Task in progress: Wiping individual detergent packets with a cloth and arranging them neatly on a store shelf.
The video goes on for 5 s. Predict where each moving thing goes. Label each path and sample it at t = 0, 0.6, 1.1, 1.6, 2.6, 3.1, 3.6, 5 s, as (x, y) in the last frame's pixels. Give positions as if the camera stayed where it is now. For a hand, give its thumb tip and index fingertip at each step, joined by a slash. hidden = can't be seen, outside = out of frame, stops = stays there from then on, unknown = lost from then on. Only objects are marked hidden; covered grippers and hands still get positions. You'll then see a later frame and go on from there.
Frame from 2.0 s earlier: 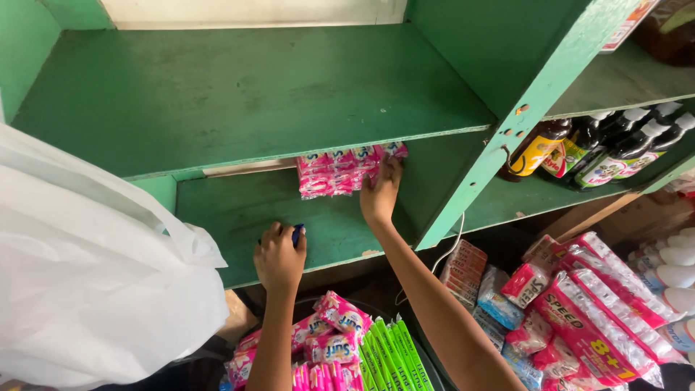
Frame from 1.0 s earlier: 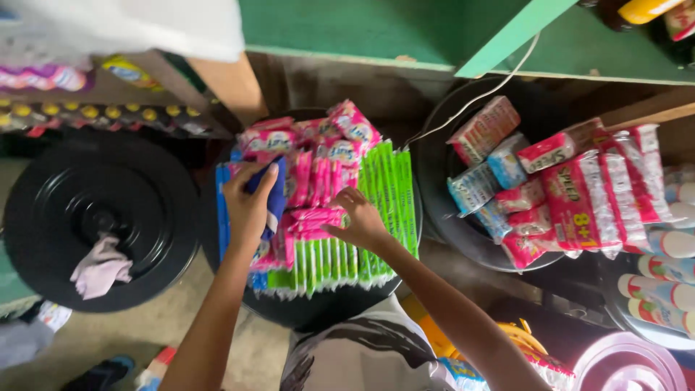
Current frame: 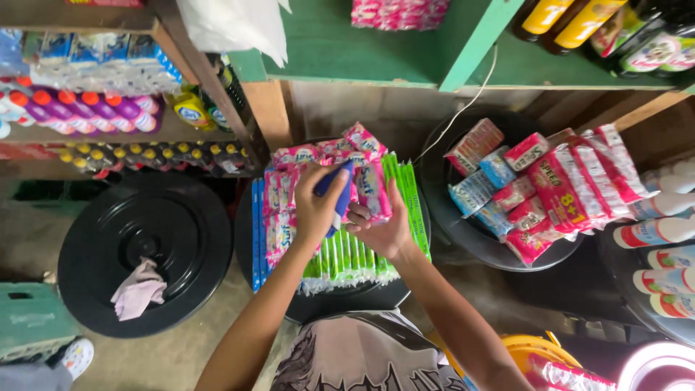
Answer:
blue cloth with white stripe: (338, 187) (392, 143) (418, 166) (413, 174) (361, 151) (386, 179) (403, 165) (349, 176)
pink Surf detergent packet: (372, 192) (404, 170) (395, 149) (399, 144) (389, 161) (390, 161) (405, 159) (385, 166)
left hand: (350, 173)/(344, 168) (398, 141)/(395, 137) (417, 165)/(414, 164) (417, 168)/(411, 169) (370, 138)/(366, 141) (400, 169)/(395, 181) (415, 155)/(409, 158) (358, 159)/(354, 167)
right hand: (398, 174)/(365, 193) (419, 145)/(395, 157) (414, 144)/(396, 152) (417, 120)/(392, 140) (398, 145)/(377, 140) (400, 143)/(379, 145) (414, 151)/(395, 158) (398, 155)/(368, 143)

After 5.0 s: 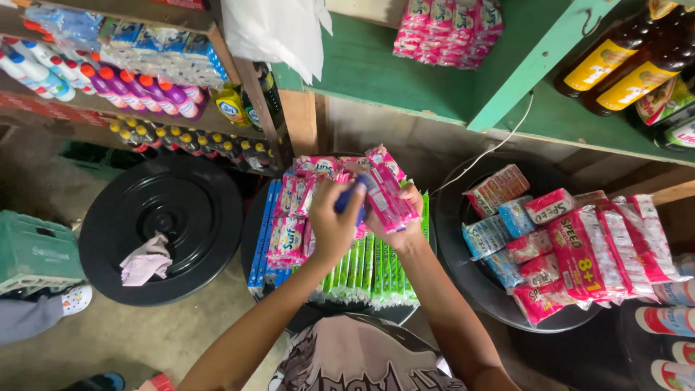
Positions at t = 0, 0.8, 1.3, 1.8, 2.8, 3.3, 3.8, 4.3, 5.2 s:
blue cloth with white stripe: (350, 200) (345, 182) (361, 201) (391, 204) (410, 198) (399, 156) (408, 108) (420, 75) (402, 62)
pink Surf detergent packet: (387, 198) (375, 203) (385, 202) (400, 188) (425, 131) (434, 92) (437, 45) (446, 8) outside
left hand: (362, 186)/(356, 192) (360, 157)/(352, 163) (374, 170)/(369, 183) (403, 200)/(394, 200) (433, 165)/(423, 173) (425, 141)/(421, 140) (422, 76)/(420, 85) (438, 46)/(436, 48) (410, 32)/(406, 52)
right hand: (401, 189)/(374, 172) (384, 183)/(375, 180) (402, 168)/(378, 162) (425, 167)/(386, 160) (430, 142)/(434, 133) (449, 114)/(446, 100) (456, 61)/(455, 51) (455, 45)/(450, 34) (462, 22)/(464, 28)

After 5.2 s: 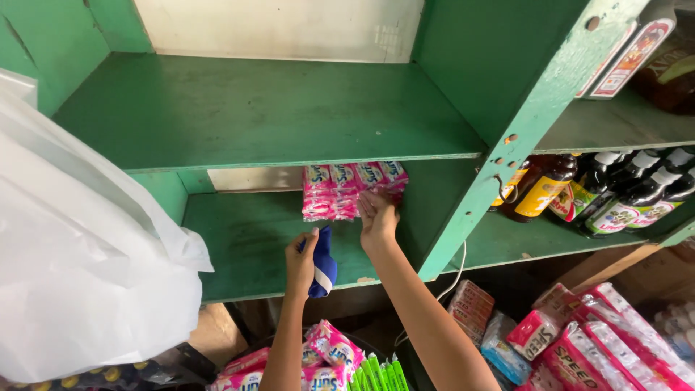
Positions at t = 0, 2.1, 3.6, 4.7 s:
blue cloth with white stripe: (321, 264) outside outside outside
pink Surf detergent packet: (370, 176) (375, 211) stops
left hand: (321, 230)/(323, 251) outside outside outside

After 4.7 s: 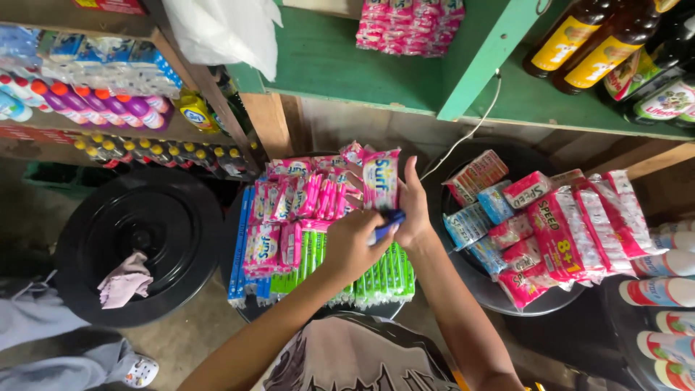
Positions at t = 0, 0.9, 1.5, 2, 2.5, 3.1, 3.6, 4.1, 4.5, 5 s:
blue cloth with white stripe: (387, 226) (358, 187) (293, 188) (282, 187) (247, 205) (361, 230) (375, 179) (363, 148) (362, 70) (339, 82)
pink Surf detergent packet: (380, 179) (390, 164) (313, 182) (311, 204) (280, 225) (350, 182) (389, 158) (385, 133) (385, 41) (405, 23)
left hand: (392, 220)/(379, 225) (370, 148)/(361, 160) (323, 176)/(289, 167) (298, 195)/(278, 187) (257, 212)/(239, 186) (361, 239)/(360, 217) (381, 179)/(370, 163) (384, 139)/(370, 135) (378, 58)/(363, 61) (348, 70)/(332, 76)
right hand: (413, 159)/(371, 168) (404, 142)/(383, 151) (326, 169)/(305, 155) (323, 179)/(294, 189) (293, 256)/(272, 194) (369, 169)/(338, 185) (408, 143)/(379, 146) (395, 120)/(380, 126) (386, 55)/(392, 55) (413, 26)/(416, 33)

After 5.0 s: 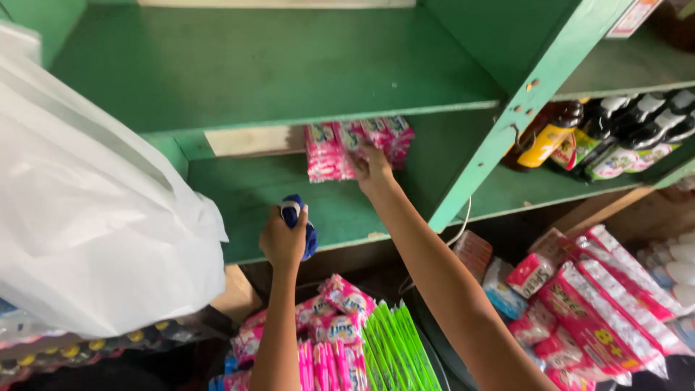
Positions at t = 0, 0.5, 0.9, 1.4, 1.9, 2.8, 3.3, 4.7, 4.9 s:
blue cloth with white stripe: (298, 223) (289, 233) outside outside outside outside outside outside outside
pink Surf detergent packet: (350, 141) (344, 125) stops
left hand: (305, 209)/(287, 217) (302, 219)/(285, 225) (243, 375)/(251, 387) outside outside outside outside outside outside
right hand: (360, 143)/(363, 145) (344, 154)/(345, 142) (354, 321)/(350, 308) outside outside outside outside (415, 373)/(377, 386) (415, 328)/(396, 327)

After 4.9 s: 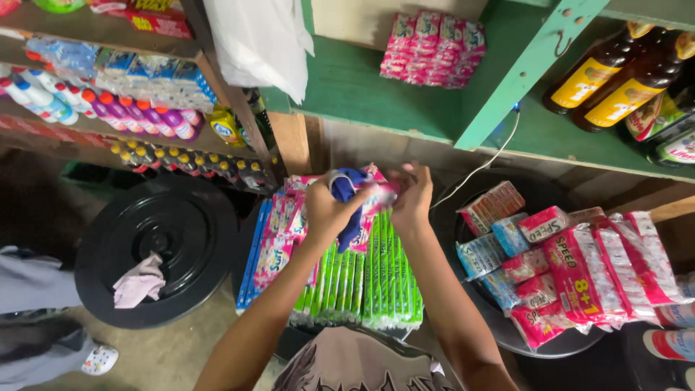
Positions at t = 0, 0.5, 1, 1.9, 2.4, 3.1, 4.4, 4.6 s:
blue cloth with white stripe: (346, 203) (398, 154) (374, 147) (363, 130) (344, 89) (344, 111) stops
pink Surf detergent packet: (379, 197) (372, 133) (379, 162) (387, 142) (374, 90) (404, 40) (401, 22) (401, 22)
left hand: (378, 190)/(356, 185) (388, 168)/(395, 149) (365, 157)/(373, 139) (376, 107)/(362, 108) (342, 55)/(340, 72) (355, 96)/(340, 96) stops
right hand: (416, 158)/(404, 163) (397, 148)/(386, 149) (398, 147)/(384, 146) (408, 118)/(391, 131) (397, 96)/(397, 102) (402, 55)/(416, 55) (406, 58)/(417, 26) (409, 60)/(414, 32)

